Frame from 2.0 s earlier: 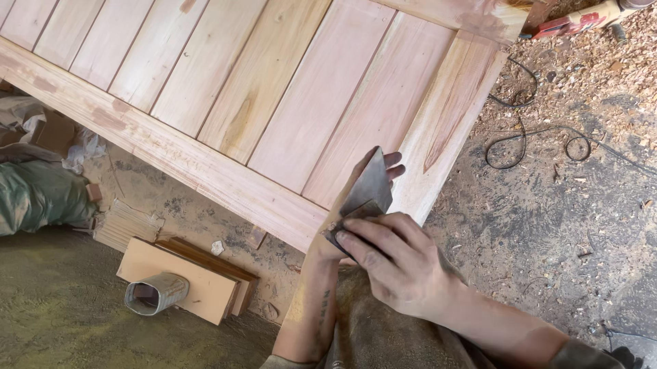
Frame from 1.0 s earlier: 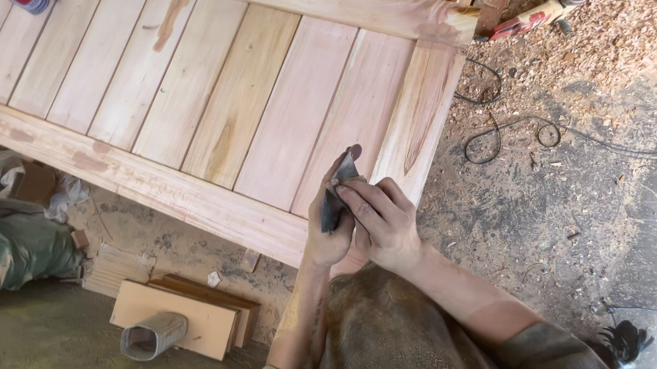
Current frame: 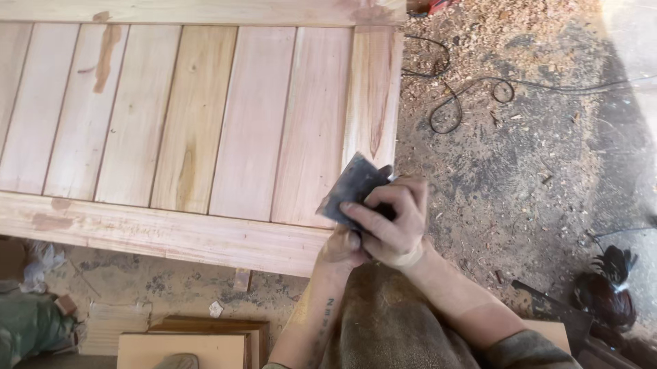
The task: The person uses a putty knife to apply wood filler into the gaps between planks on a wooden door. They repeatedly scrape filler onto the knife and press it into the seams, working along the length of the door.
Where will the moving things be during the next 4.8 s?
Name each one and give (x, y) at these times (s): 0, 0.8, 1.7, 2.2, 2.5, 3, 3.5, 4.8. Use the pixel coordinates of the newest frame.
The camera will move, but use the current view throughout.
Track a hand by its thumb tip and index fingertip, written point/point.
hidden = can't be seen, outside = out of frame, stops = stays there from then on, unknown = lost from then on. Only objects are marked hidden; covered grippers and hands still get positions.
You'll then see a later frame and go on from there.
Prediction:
blue-gray steel scraper blade: (329, 191) (347, 179) (382, 182) (392, 197) (428, 176) (450, 220) (413, 180) (422, 166)
dark metal scraper blade: (356, 193) (448, 205) (385, 202) (422, 177) (446, 196) (473, 191) (490, 188) (447, 191)
left hand: (367, 225)/(371, 166) (367, 214)/(361, 149) (384, 206)/(393, 156) (387, 220)/(406, 162) (430, 209)/(442, 178) (433, 222)/(459, 183) (409, 171)/(432, 147) (428, 200)/(439, 155)
right hand: (351, 224)/(349, 205) (454, 216)/(462, 214) (400, 217)/(388, 203) (438, 203)/(437, 177) (454, 210)/(452, 193) (481, 177)/(482, 157) (485, 188)/(494, 170) (455, 214)/(455, 193)

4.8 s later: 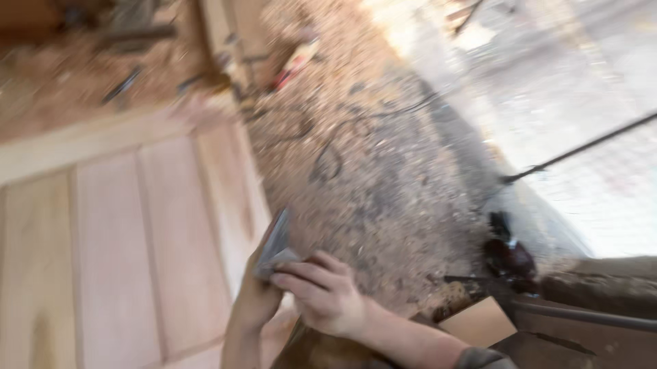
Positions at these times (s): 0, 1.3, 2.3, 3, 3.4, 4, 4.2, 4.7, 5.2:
blue-gray steel scraper blade: (273, 241) (253, 245) (250, 274) (267, 278) (248, 274) (277, 281) (280, 280) (299, 312) (374, 321)
dark metal scraper blade: (281, 264) (312, 216) (325, 236) (266, 256) (304, 247) (312, 266) (315, 272) (321, 287) (360, 335)
left hand: (292, 268)/(284, 224) (274, 264)/(261, 223) (230, 260)/(260, 240) (282, 295)/(271, 248) (256, 282)/(232, 256) (253, 279)/(284, 250) (295, 288)/(290, 248) (306, 335)/(303, 288) (372, 347)/(368, 325)
right hand: (301, 279)/(285, 265) (318, 226)/(308, 211) (326, 240)/(323, 223) (290, 259)/(270, 257) (311, 250)/(299, 236) (301, 277)/(287, 267) (307, 271)/(294, 259) (329, 276)/(310, 263) (370, 300)/(371, 304)

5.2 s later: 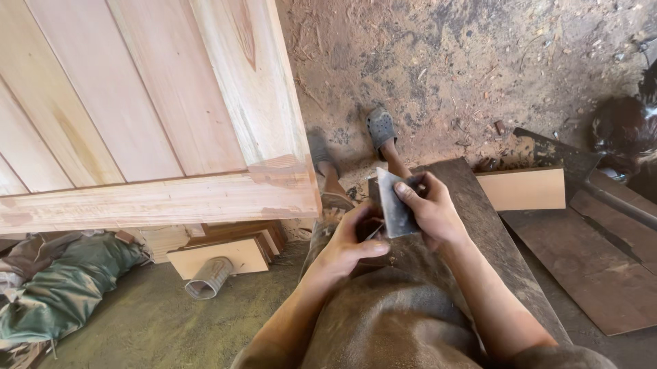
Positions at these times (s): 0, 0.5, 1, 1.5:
blue-gray steel scraper blade: (397, 203) (477, 201) outside outside
dark metal scraper blade: (373, 225) (401, 165) (277, 12) outside
left hand: (379, 249)/(387, 212) (415, 220)/(407, 137) (325, 32)/outside outside
right hand: (401, 181)/(402, 182) (466, 181)/(478, 167) (462, 7)/outside outside

